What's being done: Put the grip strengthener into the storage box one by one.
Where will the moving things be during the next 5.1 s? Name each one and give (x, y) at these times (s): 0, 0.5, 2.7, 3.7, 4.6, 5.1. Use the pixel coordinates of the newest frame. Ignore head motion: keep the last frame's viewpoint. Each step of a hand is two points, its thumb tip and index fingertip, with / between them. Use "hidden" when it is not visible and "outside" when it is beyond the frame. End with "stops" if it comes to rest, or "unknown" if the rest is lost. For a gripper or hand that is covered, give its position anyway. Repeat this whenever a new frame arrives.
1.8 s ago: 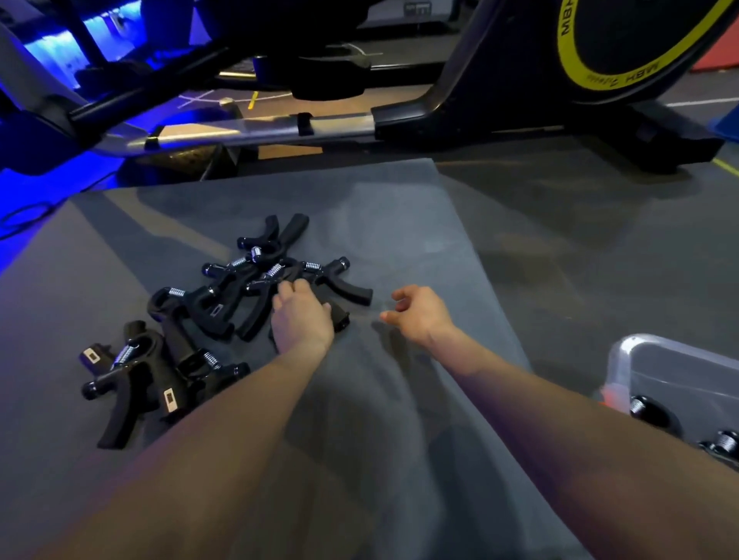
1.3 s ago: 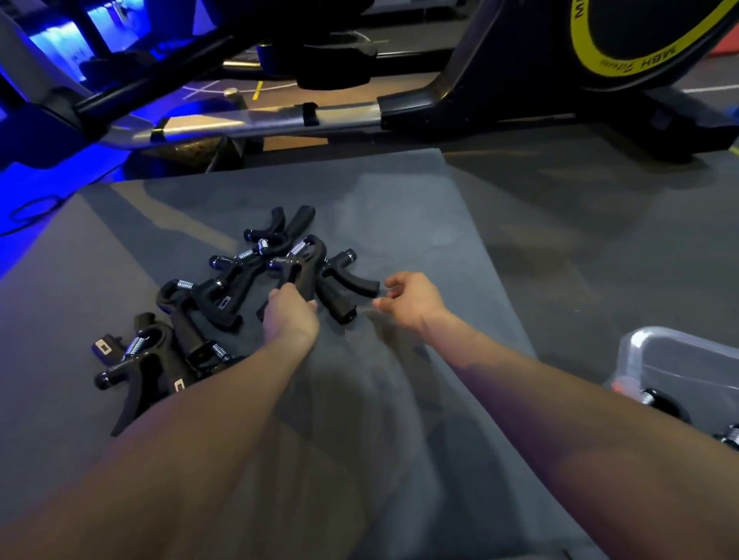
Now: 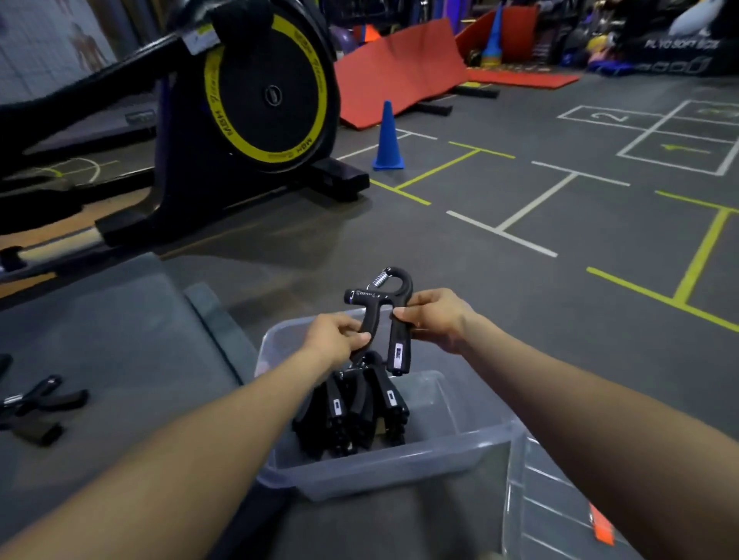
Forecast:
black grip strengthener: (382, 314) (410, 325) (424, 402) hidden hidden hidden
black grip strengthener: (39, 408) (39, 408) (39, 408) (39, 408) (30, 408) (122, 334)
left hand: (365, 339)/(367, 330) (407, 353)/(395, 348) (376, 335)/(374, 304) (108, 387)/(93, 361) (55, 418)/(21, 436) (115, 366)/(116, 366)
right hand: (395, 318)/(396, 312) (420, 354)/(424, 333) (442, 393)/(441, 390) (182, 363)/(205, 339) (104, 398)/(128, 378) (161, 350)/(165, 353)

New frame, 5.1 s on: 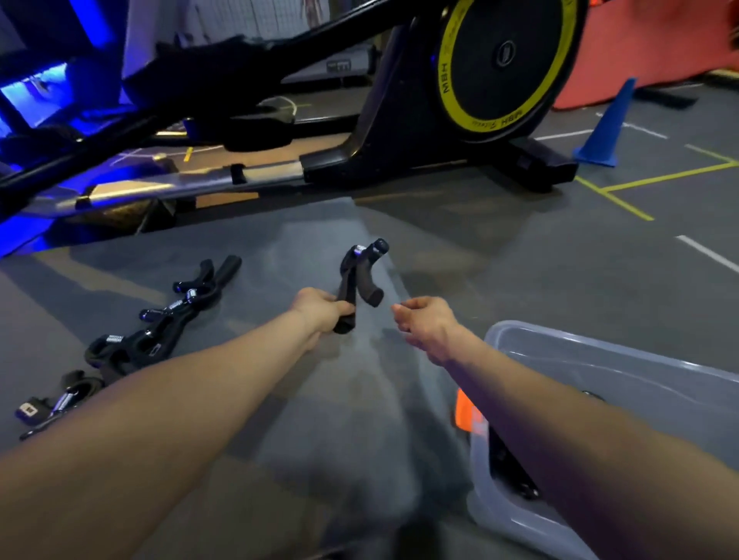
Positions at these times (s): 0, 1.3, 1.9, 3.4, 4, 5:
black grip strengthener: (359, 278) (710, 377) (719, 470) hidden hidden hidden
black grip strengthener: (77, 418) (77, 418) (77, 418) (77, 418) (62, 421) (70, 405)
left hand: (352, 310)/(350, 309) (678, 409)/(663, 401) (662, 491)/(634, 409) (378, 345)/(360, 325) (132, 445)/(99, 434) (85, 411)/(78, 428)
right hand: (390, 307)/(394, 312) (693, 424)/(694, 393) (723, 517)/(719, 484) (435, 341)/(448, 320) (207, 395)/(226, 370) (181, 402)/(200, 380)

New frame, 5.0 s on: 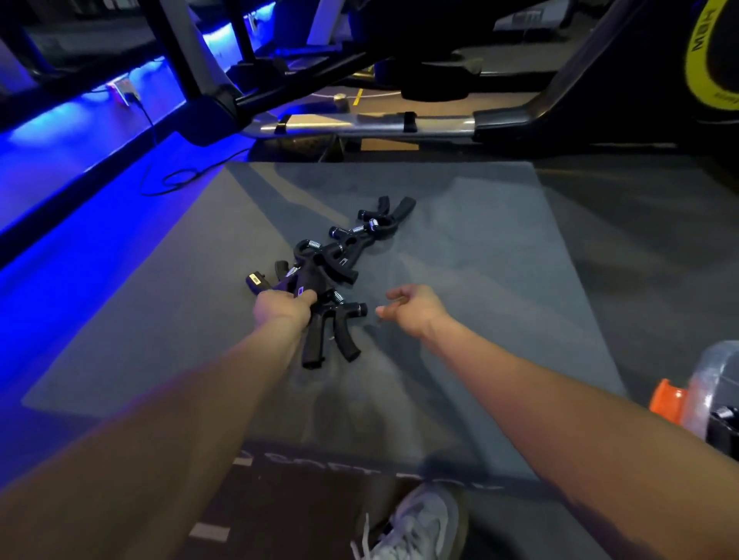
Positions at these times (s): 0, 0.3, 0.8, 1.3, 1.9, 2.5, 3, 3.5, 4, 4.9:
black grip strengthener: (300, 284) (406, 244) (698, 285) outside outside outside outside stops
left hand: (311, 292)/(307, 303) (410, 267)/(394, 261) (687, 346)/(680, 316) outside outside outside outside (672, 346)/(642, 308) (401, 293)/(382, 270) (329, 352)/(304, 338)
right hand: (375, 310)/(386, 298) (443, 268)/(446, 276) (666, 301)/(690, 311) outside outside outside outside (733, 342)/outside (428, 300)/(440, 283) (373, 334)/(383, 320)

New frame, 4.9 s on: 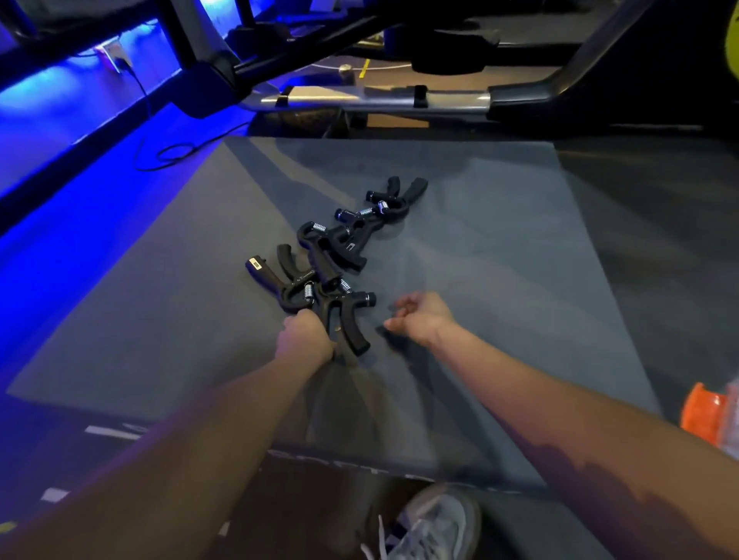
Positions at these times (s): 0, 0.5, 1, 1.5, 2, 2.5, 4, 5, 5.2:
black grip strengthener: (339, 313) (450, 292) outside outside outside outside outside hidden hidden
left hand: (335, 345)/(309, 329) (416, 317)/(397, 304) (633, 290)/(620, 262) outside outside outside outside (448, 271)/(430, 241) (366, 285)/(348, 261)
right hand: (382, 327)/(393, 311) (469, 302)/(483, 291) (704, 284)/(729, 293) outside outside outside outside (471, 282)/(485, 264) (398, 289)/(411, 271)

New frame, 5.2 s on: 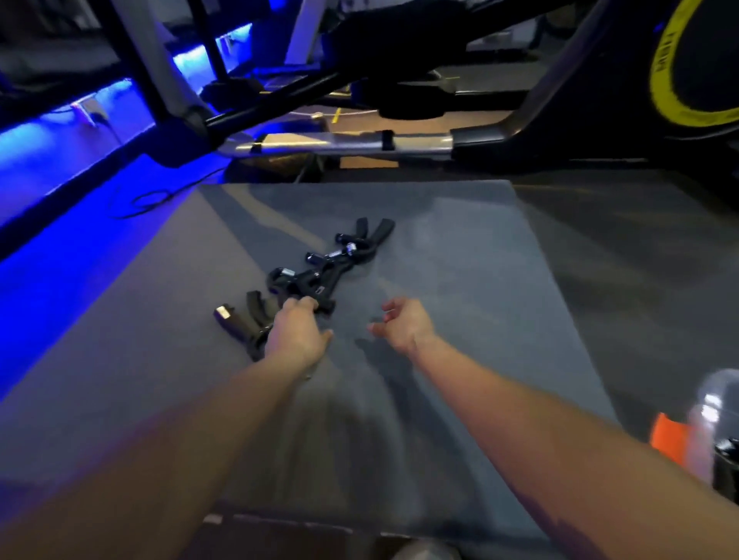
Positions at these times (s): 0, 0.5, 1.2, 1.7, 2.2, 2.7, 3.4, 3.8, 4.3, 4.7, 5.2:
black grip strengthener: (294, 288) (294, 292) (439, 245) (712, 298) outside outside outside outside outside stops
left hand: (332, 330)/(314, 306) (307, 309)/(282, 315) (422, 285)/(411, 286) (731, 305)/(691, 330) outside outside outside outside outside (633, 345)/(596, 306) (325, 348)/(310, 322)
right hand: (365, 331)/(379, 312) (332, 333)/(344, 319) (465, 279)/(468, 291) (724, 360)/(715, 356) outside outside outside outside outside (680, 357)/(691, 330) (371, 340)/(380, 323)

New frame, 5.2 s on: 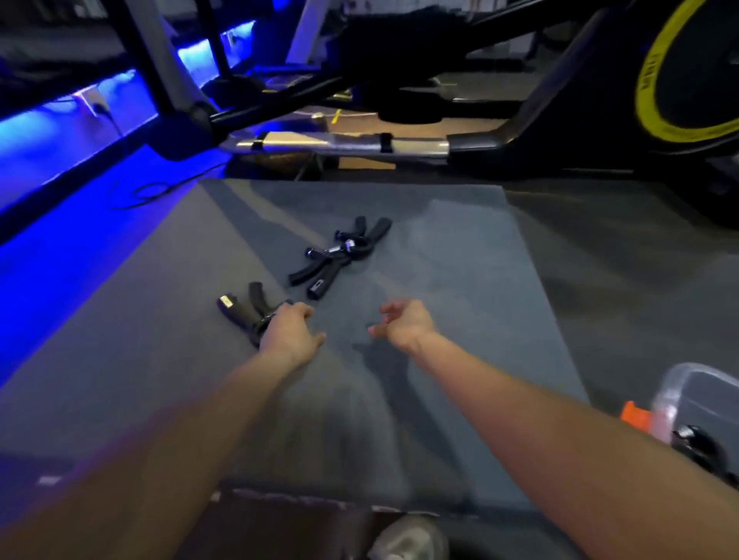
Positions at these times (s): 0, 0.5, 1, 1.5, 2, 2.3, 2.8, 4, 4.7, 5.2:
black grip strengthener: (249, 313) (256, 314) (256, 321) (257, 327) (377, 306) (574, 333) outside outside outside outside
left hand: (324, 336)/(309, 313) (276, 351)/(268, 334) (279, 357)/(272, 341) (278, 351)/(267, 341) (365, 272)/(354, 282) (540, 265)/(534, 291) outside outside outside (703, 411)/(667, 365)
right hand: (366, 331)/(375, 315) (322, 339)/(331, 325) (341, 346)/(352, 329) (322, 356)/(335, 340) (419, 326)/(431, 303) (586, 369)/(591, 323) outside outside outside outside

